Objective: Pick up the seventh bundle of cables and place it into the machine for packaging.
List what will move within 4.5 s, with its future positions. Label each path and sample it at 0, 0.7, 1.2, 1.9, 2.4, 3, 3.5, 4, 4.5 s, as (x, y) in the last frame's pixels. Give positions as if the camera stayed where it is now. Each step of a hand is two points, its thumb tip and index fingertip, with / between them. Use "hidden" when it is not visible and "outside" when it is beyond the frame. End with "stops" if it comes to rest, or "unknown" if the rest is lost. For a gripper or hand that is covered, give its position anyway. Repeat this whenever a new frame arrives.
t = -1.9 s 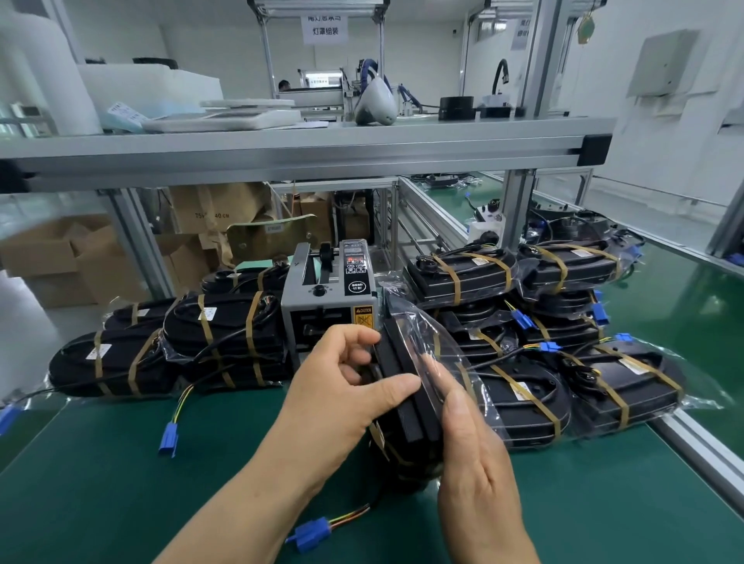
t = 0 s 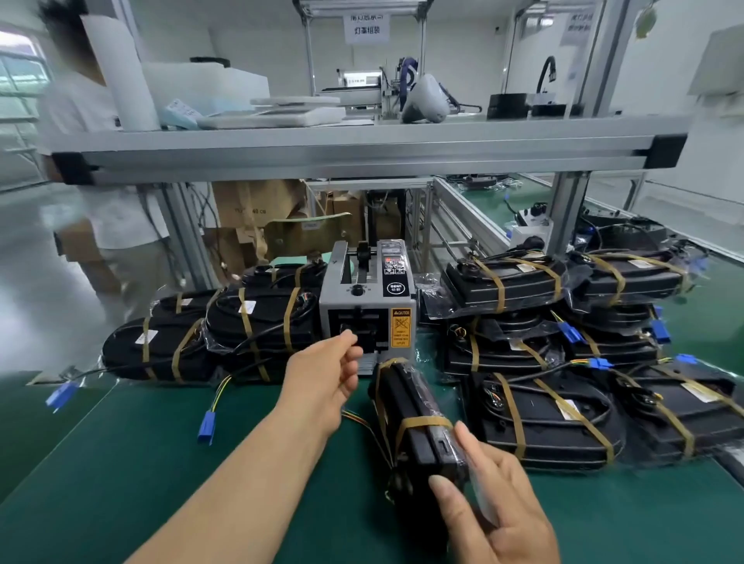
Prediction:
black oval lamp unit with cable, tan bands and plastic wrap: (416, 448) (417, 445) (424, 448) (421, 461) (420, 461) (420, 459) (420, 463) (426, 456) (420, 443)
left hand: (350, 336)/(358, 343) (355, 327)/(364, 326) (422, 428)/(419, 440) (431, 435)/(420, 446) (433, 439)/(424, 448) (431, 442)/(425, 453) (433, 436)/(418, 422) (446, 458)/(414, 433) (445, 471)/(417, 438)
right hand: (417, 479)/(444, 426) (420, 491)/(444, 416) (424, 482)/(440, 429) (467, 459)/(437, 421) (464, 464)/(435, 425) (463, 466)/(435, 427) (461, 457)/(431, 433) (396, 382)/(424, 361) (409, 348)/(422, 368)

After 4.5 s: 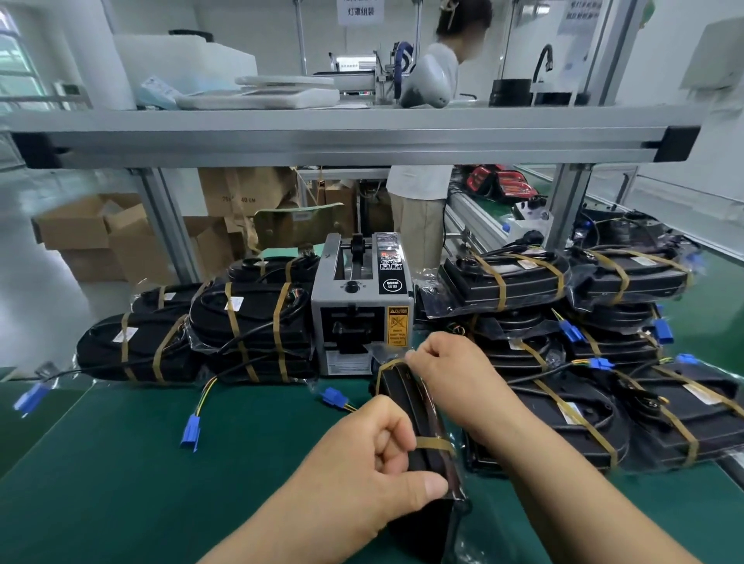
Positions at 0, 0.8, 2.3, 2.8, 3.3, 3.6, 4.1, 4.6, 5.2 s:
black oval lamp unit with cable, tan bands and plastic wrap: (421, 456) (421, 450) (414, 468) (412, 464) (422, 473) (447, 489) (374, 498) (29, 471) (88, 227)
left hand: (450, 492)/(418, 453) (352, 323)/(353, 326) (399, 371)/(390, 373) (404, 355)/(395, 363) (422, 384)/(402, 361) (441, 430)/(418, 399) (298, 463)/(292, 437) (56, 421)/(118, 424) (92, 234)/(100, 248)
right hand: (407, 350)/(421, 372) (412, 351)/(424, 373) (403, 354)/(413, 373) (405, 353)/(413, 373) (404, 356)/(421, 374) (399, 395)/(436, 366) (402, 447)/(391, 359) (224, 348)/(234, 328) (151, 248)/(190, 243)

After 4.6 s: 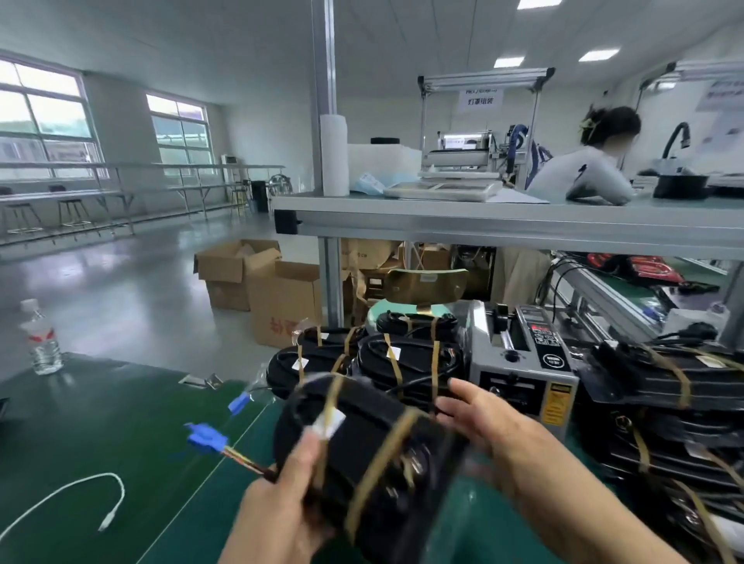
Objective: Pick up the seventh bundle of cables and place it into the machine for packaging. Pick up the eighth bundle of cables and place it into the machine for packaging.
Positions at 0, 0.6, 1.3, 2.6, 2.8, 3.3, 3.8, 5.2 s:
black oval lamp unit with cable, tan bands and plastic wrap: (366, 463) (318, 286) (334, 319) (336, 317) (336, 319) (355, 326) stops
left hand: (328, 428)/(338, 440) (299, 281)/(302, 293) (317, 310)/(307, 328) (314, 314)/(289, 320) (318, 315)/(300, 323) (621, 432)/(615, 411) outside unknown
right hand: (456, 397)/(439, 379) (340, 298)/(362, 295) (346, 327)/(350, 325) (346, 341)/(351, 332) (351, 356)/(358, 348) (651, 470)/(636, 428) outside unknown

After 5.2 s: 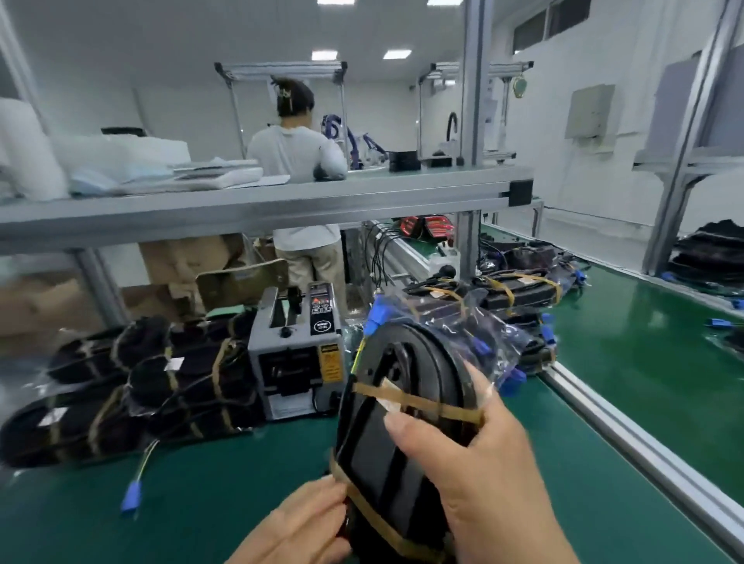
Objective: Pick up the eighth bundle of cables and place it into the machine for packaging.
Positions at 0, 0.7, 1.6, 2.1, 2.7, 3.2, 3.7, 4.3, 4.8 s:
black oval lamp unit with cable, tan bands and plastic wrap: hidden hidden (332, 447) (337, 430) (322, 433) (320, 436) (323, 435) (313, 441) (296, 428)

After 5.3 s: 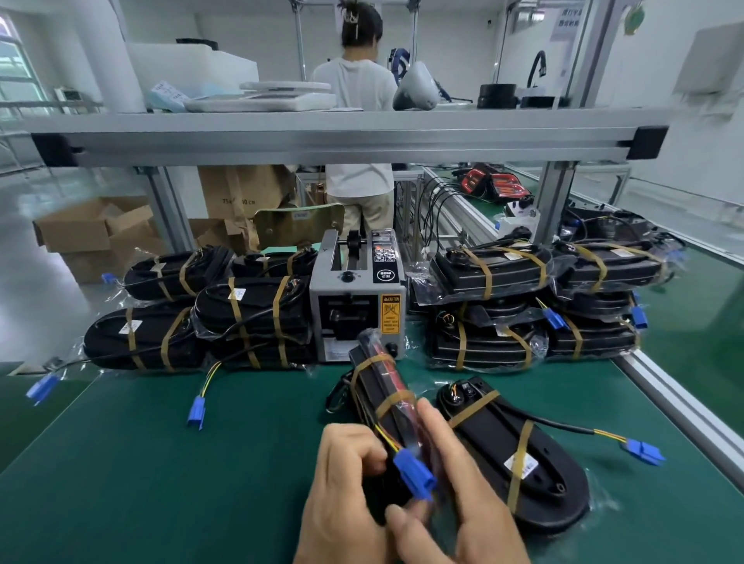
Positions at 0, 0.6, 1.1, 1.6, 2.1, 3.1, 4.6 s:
black oval lamp unit with cable, tan bands and plastic wrap: (389, 424) (390, 425) (402, 420) (408, 412) (407, 417) (415, 424) (412, 425)
left hand: (415, 500)/(394, 464) (433, 517)/(403, 467) (339, 323)/(352, 330) (346, 310)/(351, 315) (389, 364)/(381, 380) (428, 403)/(420, 414) (442, 435)/(409, 394)
right hand: (239, 480)/(288, 365) (442, 446)/(421, 436) (409, 457)/(433, 446) (420, 463)/(441, 466) (411, 458)/(441, 466) (456, 433)/(450, 454) (460, 410)/(457, 418)

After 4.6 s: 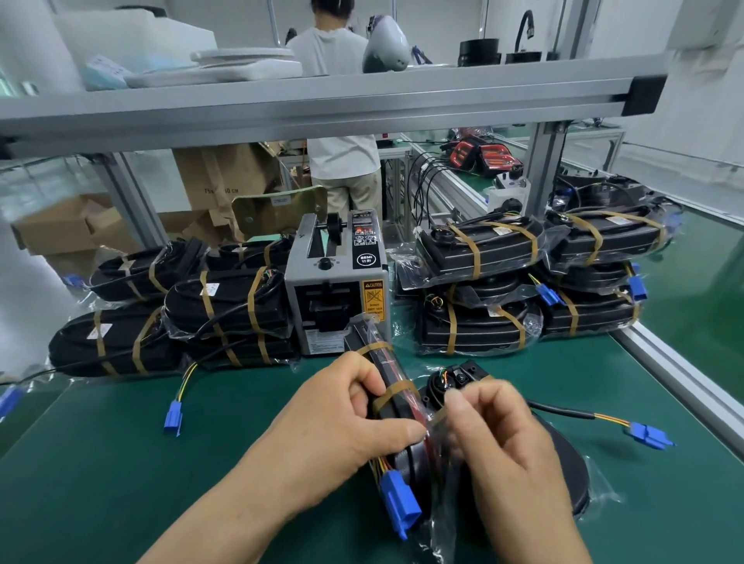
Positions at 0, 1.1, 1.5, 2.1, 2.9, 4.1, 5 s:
black oval lamp unit with cable, tan bands and plastic wrap: (393, 424) (407, 419) (414, 416) (404, 420) (403, 421) (404, 421) (373, 416)
left hand: (426, 435)/(391, 390) (326, 307)/(332, 315) (328, 301)/(325, 303) (364, 322)/(355, 329) (372, 323)/(362, 333) (377, 333)/(366, 328) (369, 312)/(374, 328)
right hand: (443, 407)/(443, 414) (374, 280)/(381, 308) (379, 281)/(385, 308) (377, 285)/(376, 313) (375, 286)/(377, 316) (372, 281)/(375, 310) (342, 400)/(347, 320)

